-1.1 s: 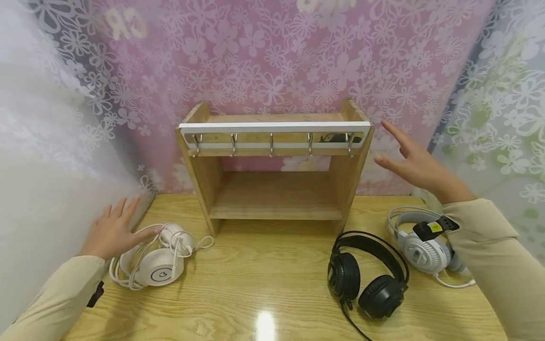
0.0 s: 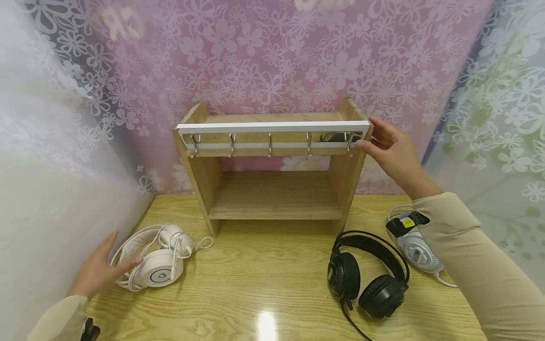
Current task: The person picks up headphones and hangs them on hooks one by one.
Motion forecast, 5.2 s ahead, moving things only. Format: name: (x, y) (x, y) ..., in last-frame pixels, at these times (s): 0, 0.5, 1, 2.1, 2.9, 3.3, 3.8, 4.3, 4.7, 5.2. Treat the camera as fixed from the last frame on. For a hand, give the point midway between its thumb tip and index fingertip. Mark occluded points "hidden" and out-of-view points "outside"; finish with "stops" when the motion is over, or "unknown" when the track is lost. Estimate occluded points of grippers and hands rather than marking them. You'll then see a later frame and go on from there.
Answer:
white headphones with wrapped cable: (155, 256) (155, 256) (155, 256) (155, 254) (156, 253) (156, 251) (157, 249) (162, 247) stops
left hand: (135, 242) (127, 250) (123, 257) (118, 264) (127, 267) (127, 267) (127, 261) (127, 253) (125, 247) (120, 242)

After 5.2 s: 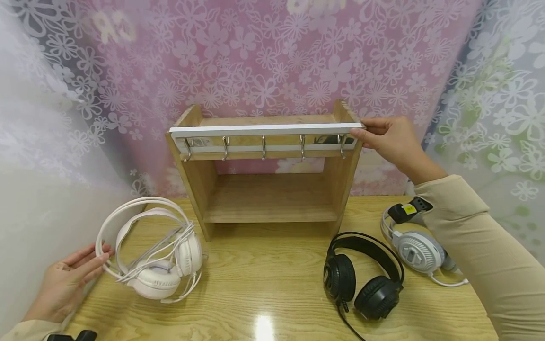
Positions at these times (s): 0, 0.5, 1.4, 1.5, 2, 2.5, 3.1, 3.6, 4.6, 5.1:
white headphones with wrapped cable: (152, 250) (163, 246) (184, 219) (186, 217) (192, 212) (194, 210) stops
left hand: (111, 248) (122, 238) (143, 206) (145, 203) (155, 195) (160, 193) (167, 188) (167, 188) (163, 183) (159, 173)

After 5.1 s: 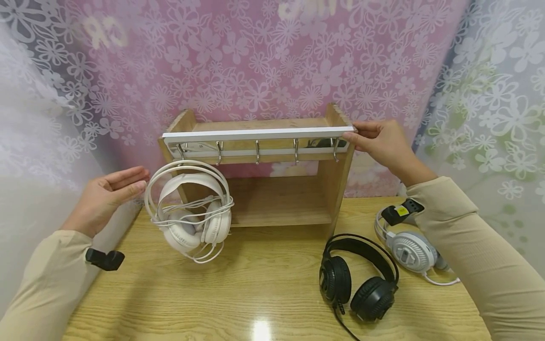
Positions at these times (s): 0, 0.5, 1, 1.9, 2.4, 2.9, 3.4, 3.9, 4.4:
left hand: (153, 178) (155, 163) (164, 148) (178, 137) stops

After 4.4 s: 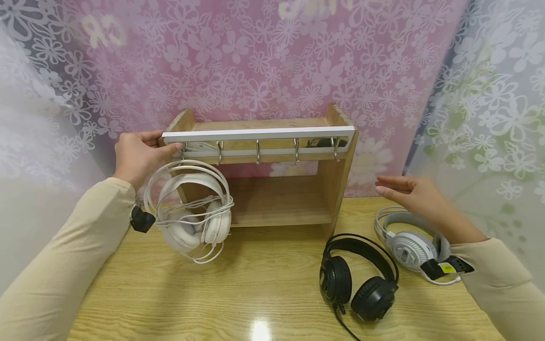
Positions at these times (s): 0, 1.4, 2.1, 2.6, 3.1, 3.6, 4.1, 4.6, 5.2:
black headphones: (359, 278) (359, 278) (359, 278) (358, 278) (358, 278) (358, 277) (358, 275) (358, 270) (357, 262)
right hand: (382, 184) (412, 273) (405, 276) (399, 275) (392, 275) (395, 273) (398, 268) unknown

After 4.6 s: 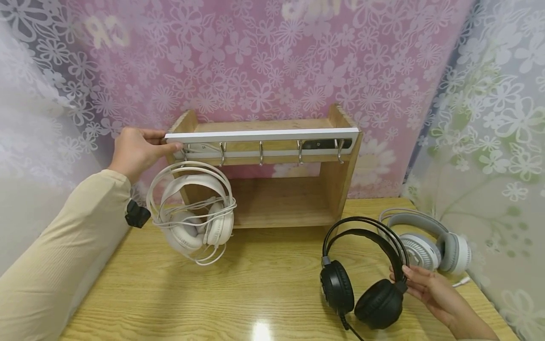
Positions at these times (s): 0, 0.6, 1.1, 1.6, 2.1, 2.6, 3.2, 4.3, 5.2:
black headphones: (362, 272) (362, 265) (350, 252) (329, 242) (306, 232) (283, 227) (270, 219) (265, 211) (266, 207)

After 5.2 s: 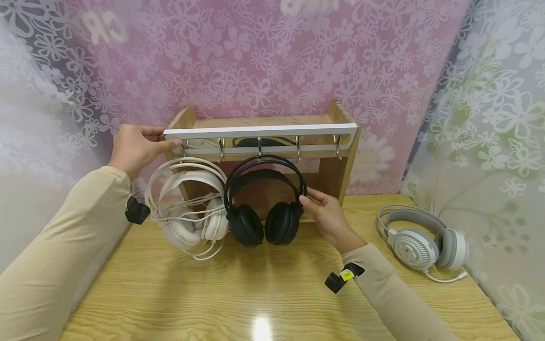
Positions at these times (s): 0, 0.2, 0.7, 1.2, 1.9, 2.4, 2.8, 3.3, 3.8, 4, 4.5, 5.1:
right hand: (308, 193) (309, 193) (309, 191) (328, 192) (386, 198) (415, 207) (412, 207) (413, 222) (414, 233) (414, 236) (414, 237) (415, 232)

